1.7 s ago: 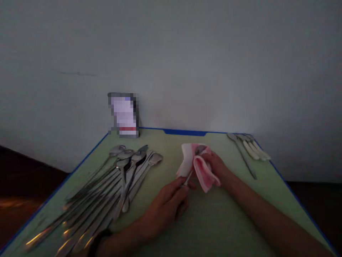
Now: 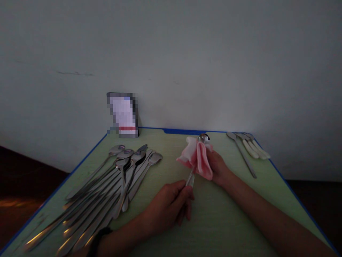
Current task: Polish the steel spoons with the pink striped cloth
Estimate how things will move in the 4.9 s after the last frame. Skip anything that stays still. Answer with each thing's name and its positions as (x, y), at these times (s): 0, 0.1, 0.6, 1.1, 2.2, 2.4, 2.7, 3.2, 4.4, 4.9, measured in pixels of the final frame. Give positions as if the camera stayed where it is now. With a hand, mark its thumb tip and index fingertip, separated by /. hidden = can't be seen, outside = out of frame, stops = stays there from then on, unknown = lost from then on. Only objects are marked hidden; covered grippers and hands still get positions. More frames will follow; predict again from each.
steel spoon: (194, 168) (195, 168) (189, 172) (192, 174) (192, 172) (191, 172) stops
pink striped cloth: (197, 156) (197, 155) (194, 157) (194, 160) (192, 158) (192, 160) (191, 161) (192, 162) (193, 155) (188, 159)
left hand: (192, 187)/(193, 202) (194, 189)/(193, 203) (189, 188)/(194, 181) (195, 193)/(197, 192) (193, 193)/(195, 194) (191, 193)/(194, 192) (191, 193)/(193, 186) (191, 195)/(192, 184) (191, 193)/(193, 194) (193, 192)/(194, 192)
right hand: (201, 146)/(197, 154) (202, 145)/(198, 150) (204, 144)/(196, 146) (198, 149)/(195, 151) (201, 146)/(198, 157) (199, 147)/(193, 151) (196, 149)/(192, 148) (195, 151)/(192, 150) (197, 147)/(195, 144) (197, 148)/(192, 151)

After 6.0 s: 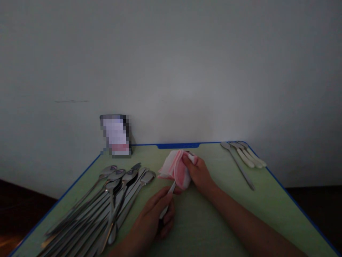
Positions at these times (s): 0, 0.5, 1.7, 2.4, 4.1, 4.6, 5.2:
steel spoon: (175, 183) (175, 184) (180, 184) (180, 187) (186, 189) stops
pink striped cloth: (177, 168) (177, 169) (181, 167) (184, 170) hidden (186, 167) (183, 169)
left hand: (172, 193)/(176, 197) (174, 198)/(180, 195) (178, 202)/(184, 199) (175, 202)/(185, 199) (189, 221)/(180, 235) (189, 222)/(187, 230) (189, 222)/(192, 226)
right hand: (184, 157)/(180, 157) (183, 162)/(183, 164) (187, 155)/(184, 158) (191, 167)/(188, 163) unknown

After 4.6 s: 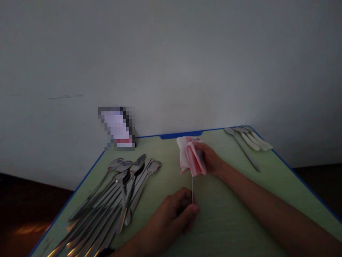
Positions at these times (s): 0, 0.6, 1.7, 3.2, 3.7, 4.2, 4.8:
steel spoon: (192, 177) (192, 177) (191, 174) (192, 177) (192, 174) (189, 176) (193, 170)
pink striped cloth: (191, 155) (188, 156) (185, 156) (186, 158) (187, 154) (182, 159) (191, 153)
left hand: (198, 205)/(196, 211) (198, 205)/(200, 207) (196, 203)/(201, 202) (194, 210)/(198, 202) (194, 207)/(196, 203) (193, 198)/(194, 200) (191, 198)/(195, 200)
right hand: (192, 145)/(186, 148) (190, 152)/(190, 149) (187, 146)/(185, 148) (189, 150)/(189, 151) (193, 141)/(189, 146) (189, 148)/(187, 152) (199, 139)/(195, 145)

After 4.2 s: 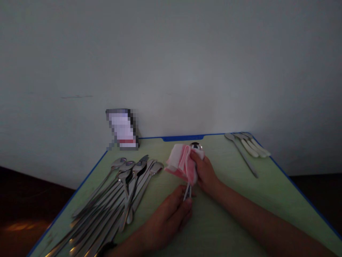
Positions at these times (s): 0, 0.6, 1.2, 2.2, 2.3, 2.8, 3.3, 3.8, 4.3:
steel spoon: (190, 178) (194, 173) (192, 177) (196, 166) stops
pink striped cloth: (183, 162) (193, 156) (186, 162) (195, 152) (195, 152) (193, 153) stops
left hand: (193, 200)/(195, 203) (192, 200)/(195, 202) (193, 199)/(192, 207) (192, 195)/(189, 190) (193, 195)/(190, 198) (193, 194)/(193, 196) (191, 195)/(195, 199) (192, 197)/(196, 200) (193, 198)/(196, 202)
right hand: (191, 152)/(189, 156) (201, 144)/(197, 149) (195, 150)/(191, 158) (204, 143)/(198, 147) (203, 143)/(198, 147) (197, 147)/(195, 147) stops

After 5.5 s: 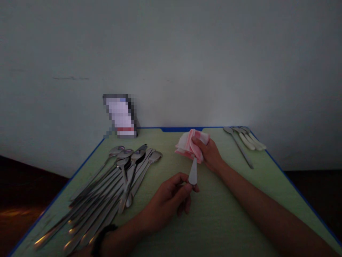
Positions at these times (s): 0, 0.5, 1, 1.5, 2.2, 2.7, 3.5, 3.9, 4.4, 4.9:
steel spoon: (195, 158) (196, 158) (200, 157) (192, 175) (191, 170) (189, 172) (197, 165) (198, 165) (194, 162) (195, 162)
pink striped cloth: (191, 145) (192, 144) (198, 141) (184, 152) (188, 148) (183, 154) (195, 145) stops
left hand: (191, 184)/(195, 190) (192, 185)/(195, 190) (192, 184)/(197, 190) (197, 188)/(197, 197) (192, 184)/(196, 186) (191, 185)/(192, 191) (193, 185)/(199, 196) (196, 195)/(198, 205) (190, 182)/(191, 192) (190, 186)/(189, 197)
right hand: (195, 139)/(192, 139) (198, 137)/(194, 140) (208, 132)/(200, 135) (192, 145)/(190, 146) (197, 139)/(192, 143) (192, 143)/(186, 145) (202, 136)/(198, 145) (202, 137)/(196, 142) (198, 138)/(194, 137) (202, 134)/(198, 136)

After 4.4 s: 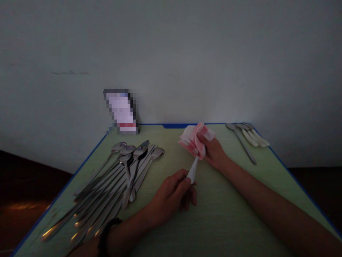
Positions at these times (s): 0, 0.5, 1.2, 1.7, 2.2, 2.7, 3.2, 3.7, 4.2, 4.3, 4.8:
left hand: (193, 178)/(194, 188) (193, 181)/(191, 193) (192, 179)/(191, 189) (193, 180)/(192, 191) (193, 180)/(193, 191) (193, 180)/(193, 191) (194, 182)/(193, 193) (195, 182)/(194, 193) (191, 177)/(192, 189) (189, 175)/(192, 184) (189, 173)/(195, 174)
right hand: (200, 134)/(196, 133) (204, 130)/(200, 133) (200, 134)/(199, 134) (205, 129)/(201, 137) (200, 135)/(199, 134) (203, 131)/(200, 132) (201, 133)/(199, 134) (198, 137)/(198, 135) (202, 133)/(200, 133) (202, 132)/(200, 133) (206, 128)/(203, 129)

